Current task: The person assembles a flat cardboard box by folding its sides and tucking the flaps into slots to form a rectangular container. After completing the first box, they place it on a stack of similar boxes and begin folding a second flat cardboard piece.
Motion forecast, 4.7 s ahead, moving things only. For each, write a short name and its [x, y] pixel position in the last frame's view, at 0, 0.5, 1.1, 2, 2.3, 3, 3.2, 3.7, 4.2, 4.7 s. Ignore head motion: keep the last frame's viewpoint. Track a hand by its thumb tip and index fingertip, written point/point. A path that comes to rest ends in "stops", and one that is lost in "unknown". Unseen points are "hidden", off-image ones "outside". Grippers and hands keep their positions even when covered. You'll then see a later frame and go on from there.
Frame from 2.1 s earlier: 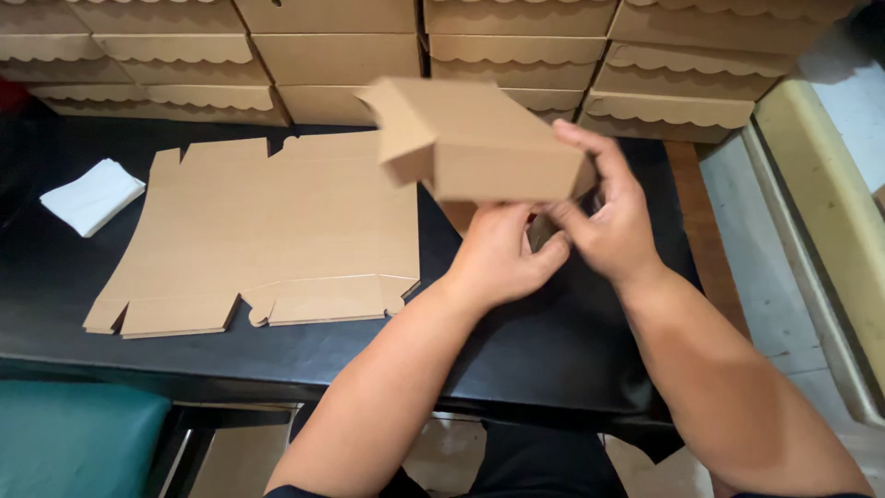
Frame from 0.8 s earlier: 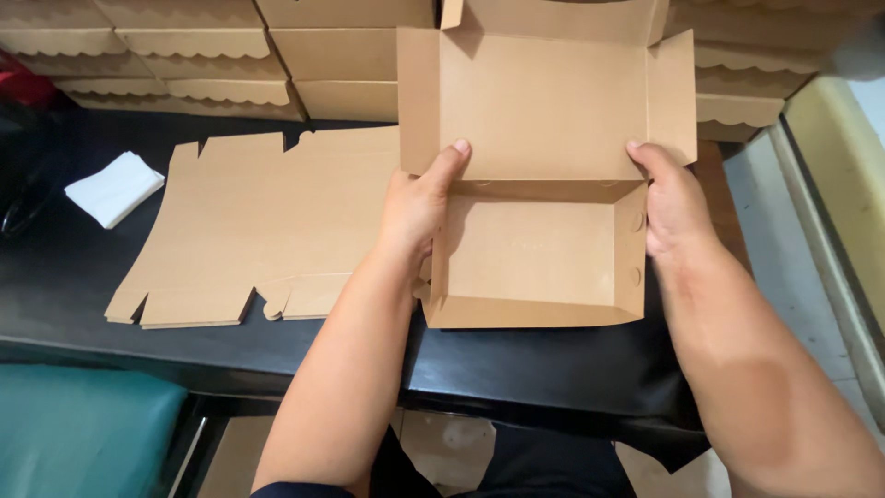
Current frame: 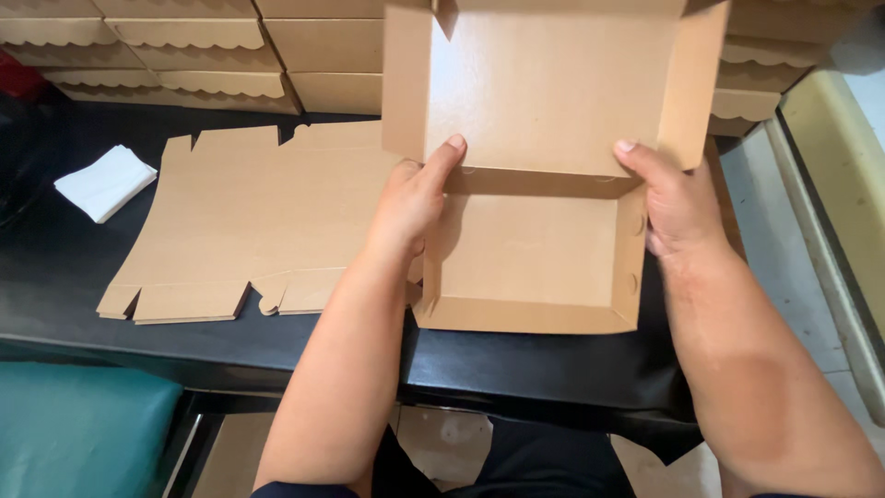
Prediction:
brown cardboard box with hinged lid: [542, 172] [530, 185] [541, 196] [590, 183] [576, 184] [572, 177] [576, 174] [589, 168] [585, 171] [582, 163]
left hand: [453, 141]/[462, 165] [456, 158]/[458, 144] [467, 174]/[478, 184] [514, 192]/[524, 157] [496, 174]/[506, 168] [513, 196]/[516, 175] [514, 199]/[512, 172] [531, 229]/[539, 195] [527, 221]/[536, 207] [522, 216]/[523, 179]
right hand: [622, 148]/[623, 112] [611, 160]/[595, 139] [619, 163]/[608, 140] [503, 264]/[520, 197] [522, 267]/[515, 213] [536, 241]/[530, 200] [545, 227]/[538, 192] [559, 217]/[552, 190] [560, 217]/[554, 198] [550, 227]/[537, 190]

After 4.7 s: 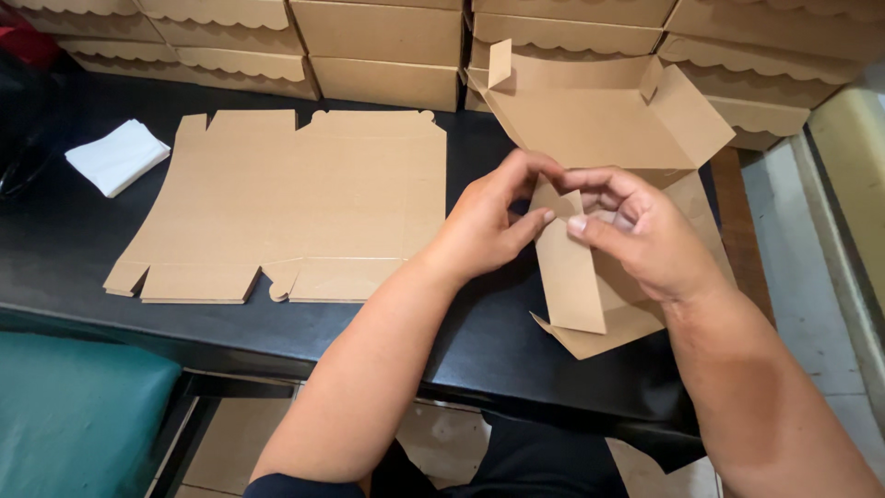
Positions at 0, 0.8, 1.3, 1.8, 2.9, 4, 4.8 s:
brown cardboard box with hinged lid: [615, 163] [627, 171] [629, 170] [617, 176] [751, 131] [610, 161] [528, 148]
left hand: [550, 215]/[554, 177] [555, 218]/[573, 195] [554, 217]/[566, 201] [557, 228]/[561, 214] [592, 215]/[645, 175] [609, 201]/[616, 168] [482, 153]/[478, 111]
right hand: [578, 228]/[566, 189] [572, 234]/[575, 207] [579, 232]/[570, 203] [579, 225]/[572, 201] [603, 211]/[606, 181] [646, 174]/[657, 145] outside

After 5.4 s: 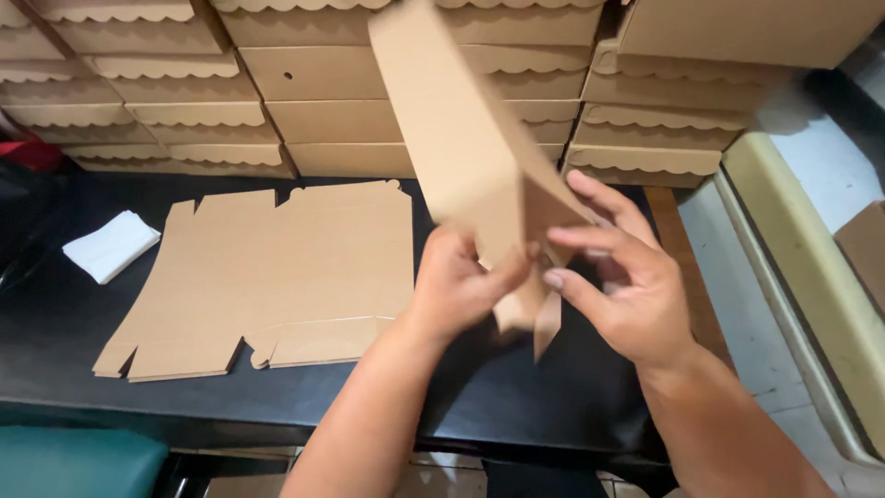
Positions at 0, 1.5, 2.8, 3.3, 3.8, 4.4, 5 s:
brown cardboard box with hinged lid: [491, 194] [524, 194] [509, 188] [517, 210] [507, 208] stops
left hand: [533, 255]/[531, 227] [526, 224]/[527, 227] [529, 243]/[533, 210] [557, 273]/[560, 242] [547, 255]/[544, 224] [536, 241]/[537, 243] [535, 246]/[535, 246]
right hand: [548, 277]/[556, 236] [573, 234]/[584, 236] [549, 248]/[588, 195] [600, 239]/[596, 250] [569, 233]/[568, 232] [575, 226]/[582, 226] [580, 226]/[592, 224]

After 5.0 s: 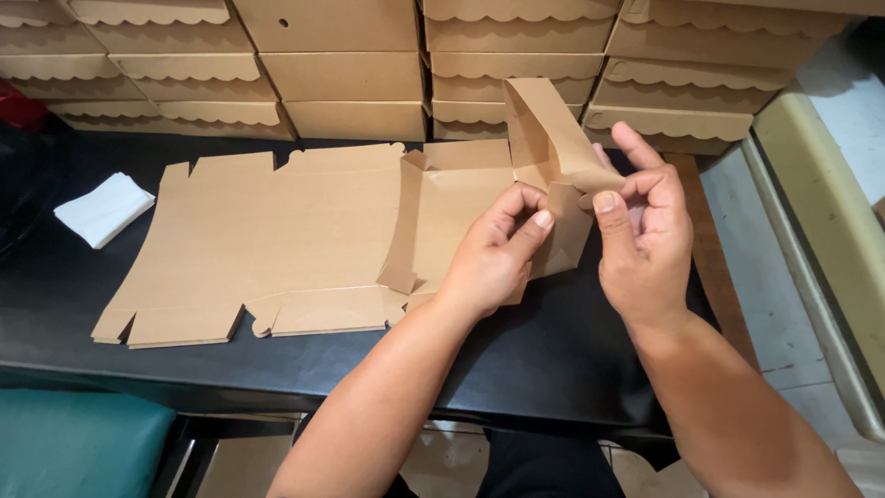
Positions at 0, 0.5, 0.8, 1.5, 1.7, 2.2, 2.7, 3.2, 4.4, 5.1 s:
right hand: [602, 195]/[614, 193] [588, 202]/[599, 203] [597, 196]/[610, 194] [591, 200]/[603, 204] [591, 199]/[606, 204] [581, 204]/[595, 208] [584, 202]/[593, 203] [574, 202]/[584, 201] [570, 206]/[571, 201] [577, 199]/[585, 193]

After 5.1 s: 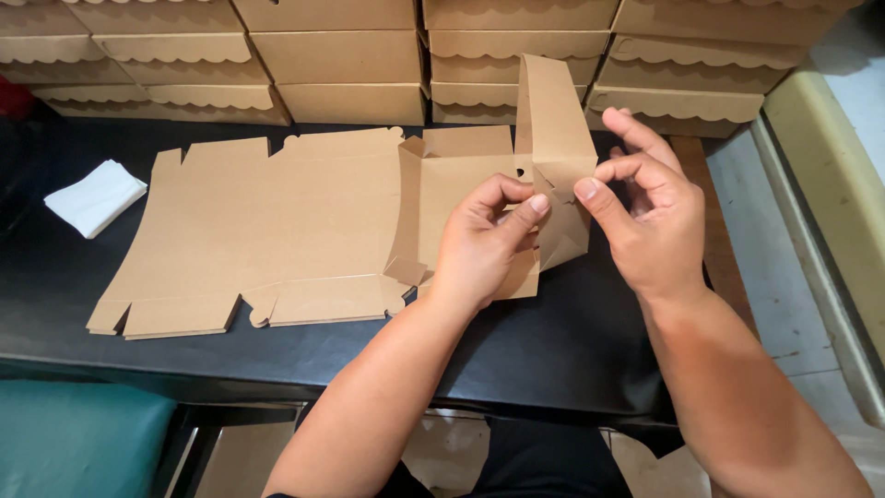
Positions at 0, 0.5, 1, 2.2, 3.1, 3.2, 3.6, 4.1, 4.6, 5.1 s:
brown cardboard box with hinged lid: [520, 169] [523, 165] [521, 172] [540, 179] [522, 138] [508, 152] [544, 235] [550, 241] [577, 190] [493, 206]
left hand: [540, 201]/[536, 202] [539, 199]/[541, 180] [548, 204]/[550, 195] [574, 315]/[614, 315] [436, 113]/[422, 75] [433, 115]/[426, 88] [476, 154]/[495, 157] [459, 149]/[474, 145] [478, 148]/[445, 120] [671, 99]/[631, 56]
right hand: [580, 185]/[589, 179] [568, 193]/[580, 189] [567, 212]/[581, 148] [692, 126]/[663, 115] [682, 143]/[671, 114] [701, 136]/[649, 140] [653, 140]/[624, 136] [671, 126]/[667, 126] [656, 135]/[729, 119] [603, 178]/[662, 151]

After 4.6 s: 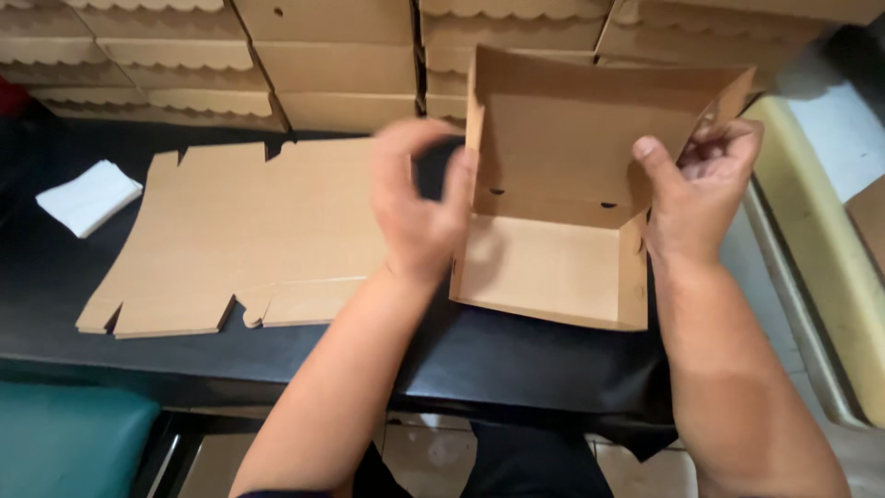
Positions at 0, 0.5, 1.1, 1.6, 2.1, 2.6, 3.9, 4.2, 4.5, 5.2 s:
brown cardboard box with hinged lid: [564, 194] [485, 208] [549, 225] [478, 204] [465, 205] [462, 204] [467, 210] [465, 206] [466, 202] [474, 208]
left hand: [473, 152]/[442, 125] [648, 110]/[613, 71] [604, 81]/[617, 51] [593, 170]/[579, 158] [583, 173]/[567, 169] [590, 186]/[571, 181] [587, 197]/[587, 178] [589, 193]/[580, 180] [595, 197]/[583, 180] [574, 191]/[581, 175]
right hand: [637, 145]/[702, 132] [588, 184]/[641, 159] [626, 159]/[642, 139] [616, 163]/[614, 149] [608, 171]/[615, 161] [610, 174]/[617, 168] [607, 180]/[612, 173] [604, 185]/[612, 171] [608, 181]/[617, 176] [608, 183]/[621, 169]

